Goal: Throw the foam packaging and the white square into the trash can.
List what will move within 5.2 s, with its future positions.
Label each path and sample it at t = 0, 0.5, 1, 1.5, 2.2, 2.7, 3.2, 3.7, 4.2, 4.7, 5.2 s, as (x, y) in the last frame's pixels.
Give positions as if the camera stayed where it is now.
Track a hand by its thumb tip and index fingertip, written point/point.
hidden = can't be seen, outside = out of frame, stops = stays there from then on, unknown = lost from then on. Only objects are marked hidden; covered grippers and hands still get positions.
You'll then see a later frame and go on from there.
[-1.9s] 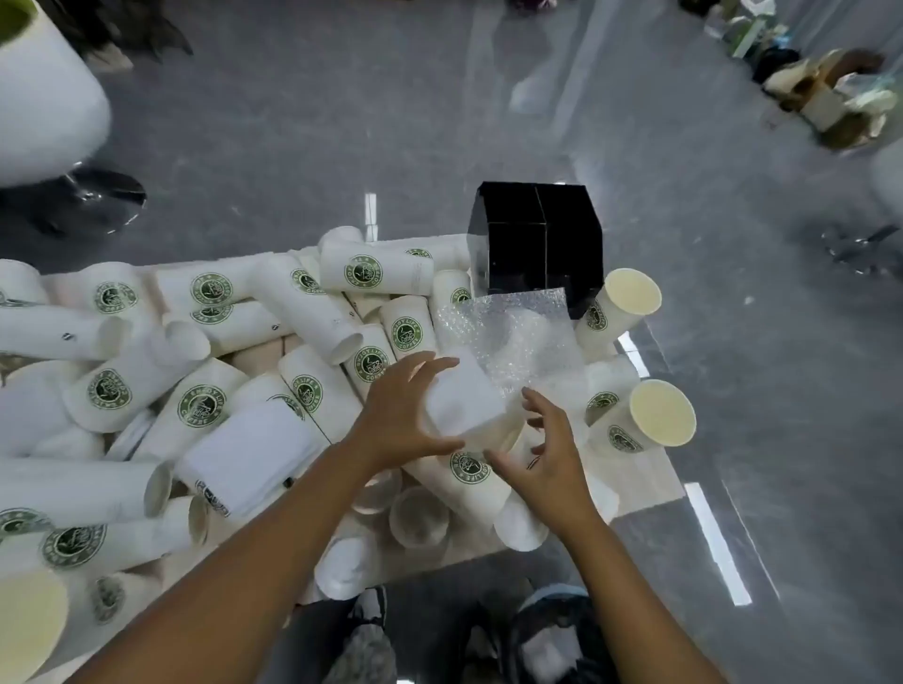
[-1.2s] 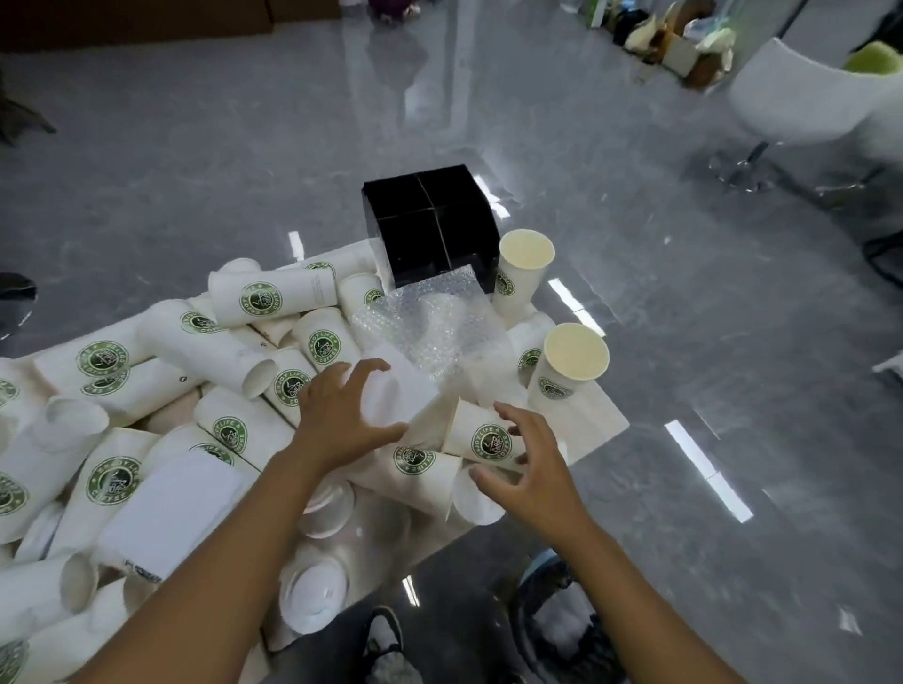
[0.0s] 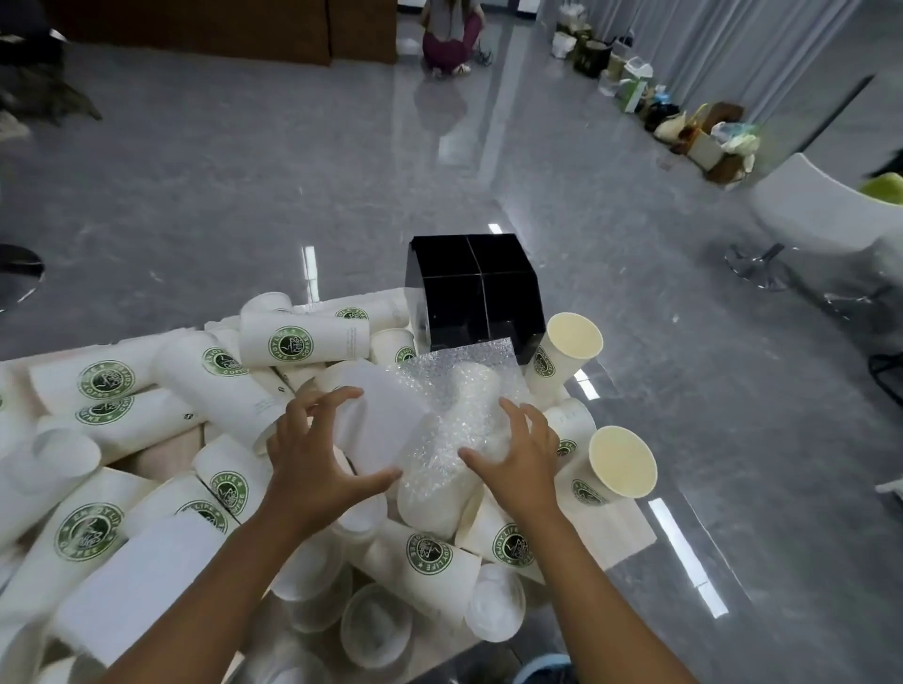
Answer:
white foam square: (375, 416) (386, 408) (419, 367) (859, 661) outside outside hidden hidden hidden hidden hidden
bubble wrap sheet: (459, 412) (464, 423) (511, 386) outside outside outside outside outside outside outside outside
left hand: (398, 473)/(359, 391) (397, 464)/(371, 385) (425, 447)/(405, 347) outside/(821, 591) outside outside outside outside outside outside outside
right hand: (461, 449)/(502, 399) (482, 428)/(513, 393) (544, 385)/(557, 368) outside outside outside outside outside outside outside outside

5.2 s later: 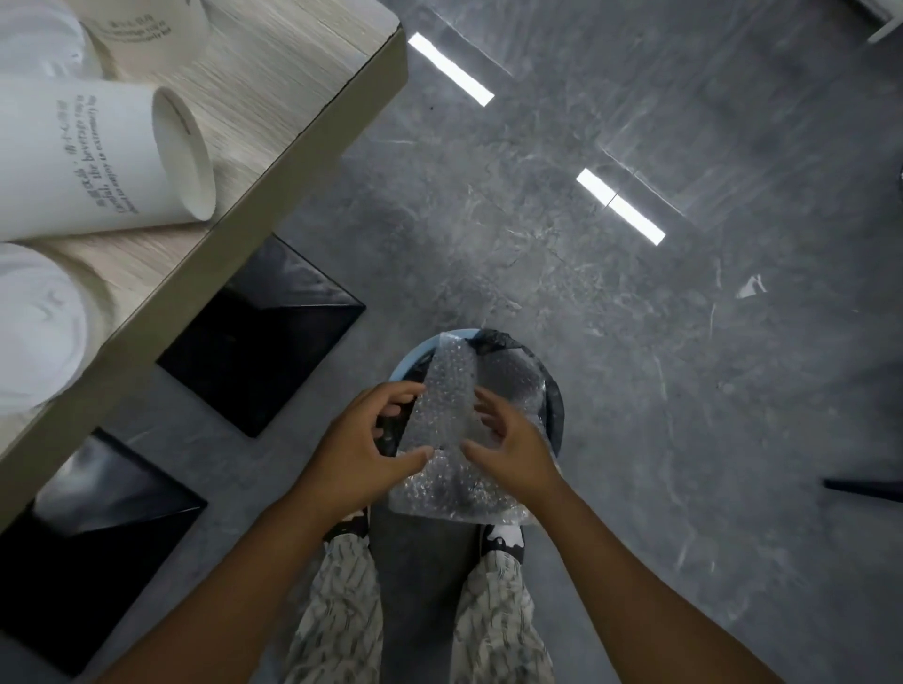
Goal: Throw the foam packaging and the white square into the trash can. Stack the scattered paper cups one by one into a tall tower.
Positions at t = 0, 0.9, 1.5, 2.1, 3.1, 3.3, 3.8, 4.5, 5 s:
bubble wrap sheet: (463, 437) (467, 485) stops

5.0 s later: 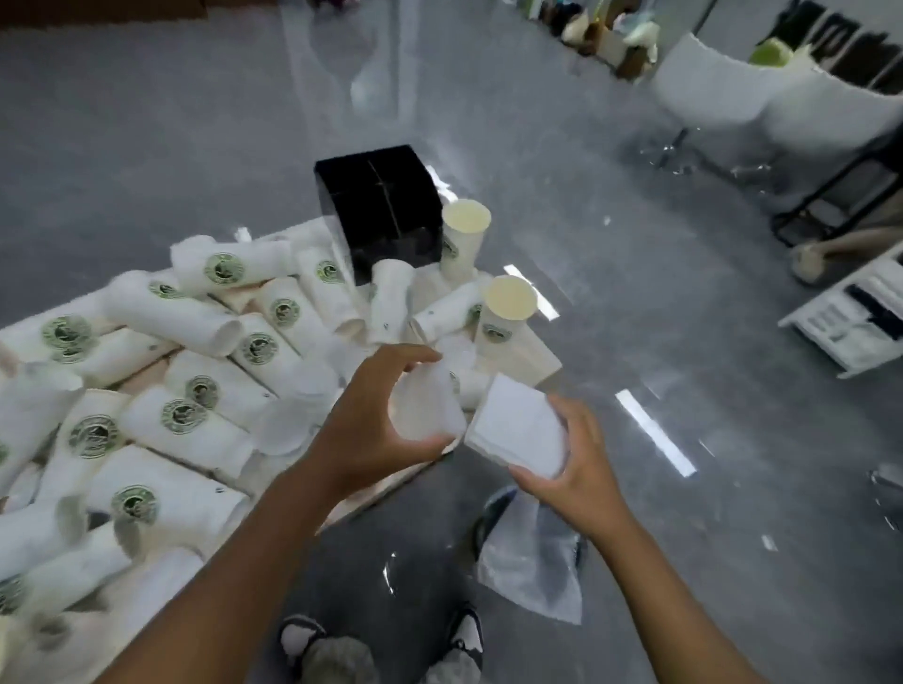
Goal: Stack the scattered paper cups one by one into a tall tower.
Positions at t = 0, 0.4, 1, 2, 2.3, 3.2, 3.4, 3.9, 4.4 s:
thick white foam square: (518, 426) (584, 537) (551, 549) (547, 551) (547, 551) hidden hidden hidden hidden
small white foam piece: (426, 403) (537, 508) (529, 525) (565, 511) (565, 511) hidden hidden hidden hidden
left hand: (456, 442)/(437, 359) (556, 543)/(554, 479) (535, 554)/(547, 500) (559, 538)/(563, 500) (554, 511)/(554, 474) (230, 569)/(154, 521) (47, 616)/outside (22, 539)/outside (10, 530)/outside
right hand: (506, 470)/(541, 401) (574, 571)/(602, 523) (540, 564)/(576, 528) (566, 555)/(594, 526) (567, 529)/(590, 497) (324, 545)/(317, 458) (225, 546)/(202, 466) (225, 474)/(218, 401) (234, 469)/(209, 421)

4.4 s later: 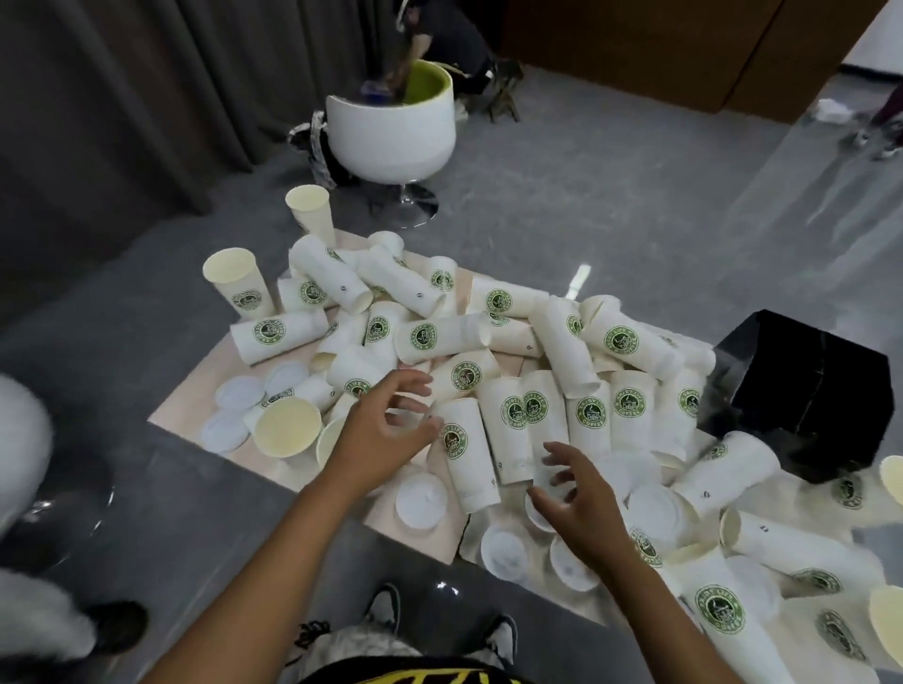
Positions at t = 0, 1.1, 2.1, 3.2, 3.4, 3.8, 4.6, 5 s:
paper cup with green logo: (360, 375) (360, 375) (404, 355) (498, 347) (498, 343) (496, 336) (579, 330) (582, 345)
paper cup with green logo: (564, 346) (564, 346) (564, 346) (564, 346) (564, 335) (561, 330) (629, 245) (599, 313)
left hand: (443, 423)/(432, 381) (439, 413)/(442, 386) (368, 357)/(351, 321) (525, 367)/(492, 304) (539, 363)/(489, 301) (527, 350)/(482, 290) (599, 353)/(581, 253) (605, 362)/(582, 252)
right hand: (529, 493)/(545, 448) (449, 403)/(456, 367) (407, 391)/(430, 354) (584, 368)/(612, 348) (563, 359)/(593, 332) (558, 357)/(583, 324) (612, 301)/(649, 253) (652, 299)/(700, 236)

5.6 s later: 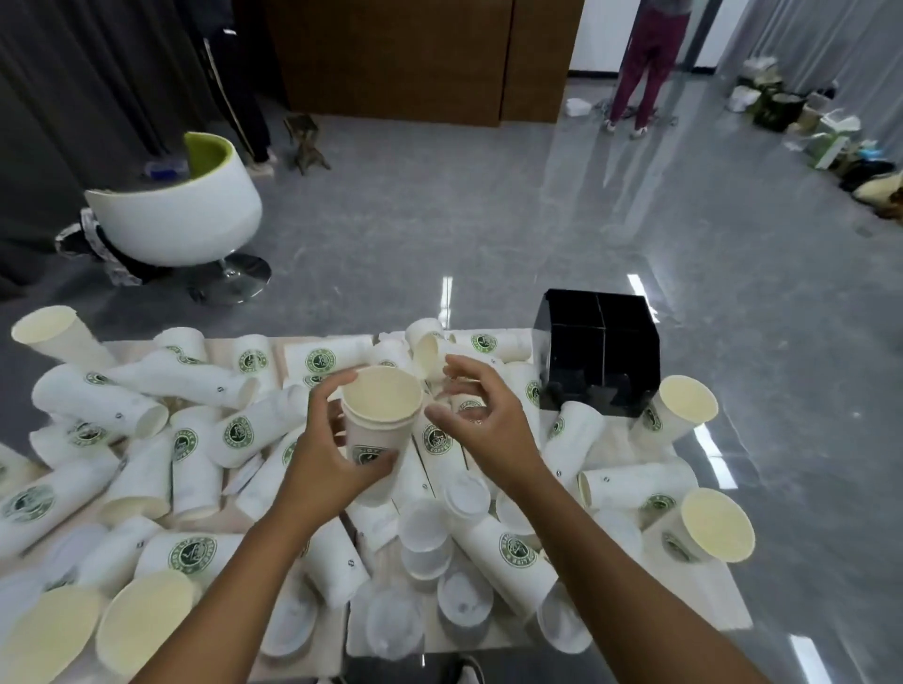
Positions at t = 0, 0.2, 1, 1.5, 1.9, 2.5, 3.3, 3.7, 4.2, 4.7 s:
paper cup with green logo: (375, 448) (346, 474) (427, 530) (431, 544) (427, 543) (418, 532) (426, 515) (414, 430) (383, 401) (368, 378)
paper cup with green logo: (380, 416) (348, 440) (429, 503) (434, 516) (432, 515) (426, 504) (434, 487) (427, 406) (399, 377) (391, 356)
paper cup with green logo: (505, 561) (505, 561) (505, 561) (505, 561) (503, 562) (519, 559) (549, 513) (538, 340) (447, 312) (408, 325)
left hand: (396, 460)/(359, 381) (367, 485)/(329, 407) (448, 559)/(425, 466) (443, 567)/(432, 476) (440, 565)/(428, 474) (432, 557)/(418, 468) (439, 540)/(424, 449) (435, 453)/(412, 360) (411, 424)/(366, 311) (402, 390)/(350, 270)
right hand: (428, 408)/(449, 360) (462, 466)/(483, 417) (541, 625)/(572, 564) (516, 627)/(544, 565) (517, 617)/(550, 562) (526, 596)/(562, 538) (558, 552)/(598, 489) (566, 368)/(620, 278) (455, 308)/(496, 191) (362, 337)/(396, 244)

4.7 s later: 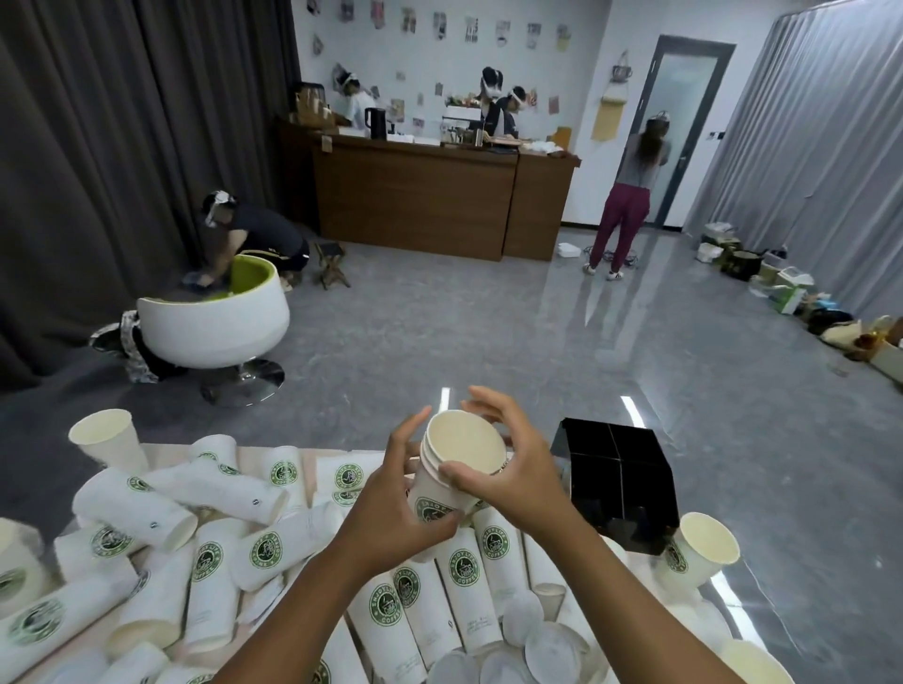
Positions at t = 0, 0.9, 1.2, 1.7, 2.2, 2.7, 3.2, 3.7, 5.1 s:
paper cup with green logo: (437, 505) (560, 589) (645, 622) (686, 647) (680, 623) (559, 579) (430, 586) (373, 603) (458, 629)
paper cup with green logo: (446, 482) (571, 570) (655, 602) (693, 628) (685, 602) (567, 556) (438, 557) (383, 565) (466, 606)
paper cup with green logo: (461, 454) (582, 545) (663, 576) (695, 602) (685, 572) (569, 527) (444, 526) (394, 537) (471, 586)
paper cup with green logo: (748, 666) (748, 666) (748, 666) outside (826, 624) (727, 494) (547, 440) (401, 513) (479, 563)
left hand: (464, 518)/(430, 410) (582, 618)/(568, 510) (657, 646)/(654, 543) (695, 674)/(685, 565) (689, 642)/(679, 538) (586, 602)/(556, 486) (452, 600)/(425, 483) (412, 599)/(362, 475) (500, 637)/(462, 513)
right hand: (440, 469)/(469, 392) (681, 615)/(725, 554) outside/(803, 615) outside/(773, 652) (802, 653)/(845, 590) (732, 519)/(751, 418) (586, 427)/(609, 358) (380, 559)/(417, 462) (510, 606)/(538, 525)

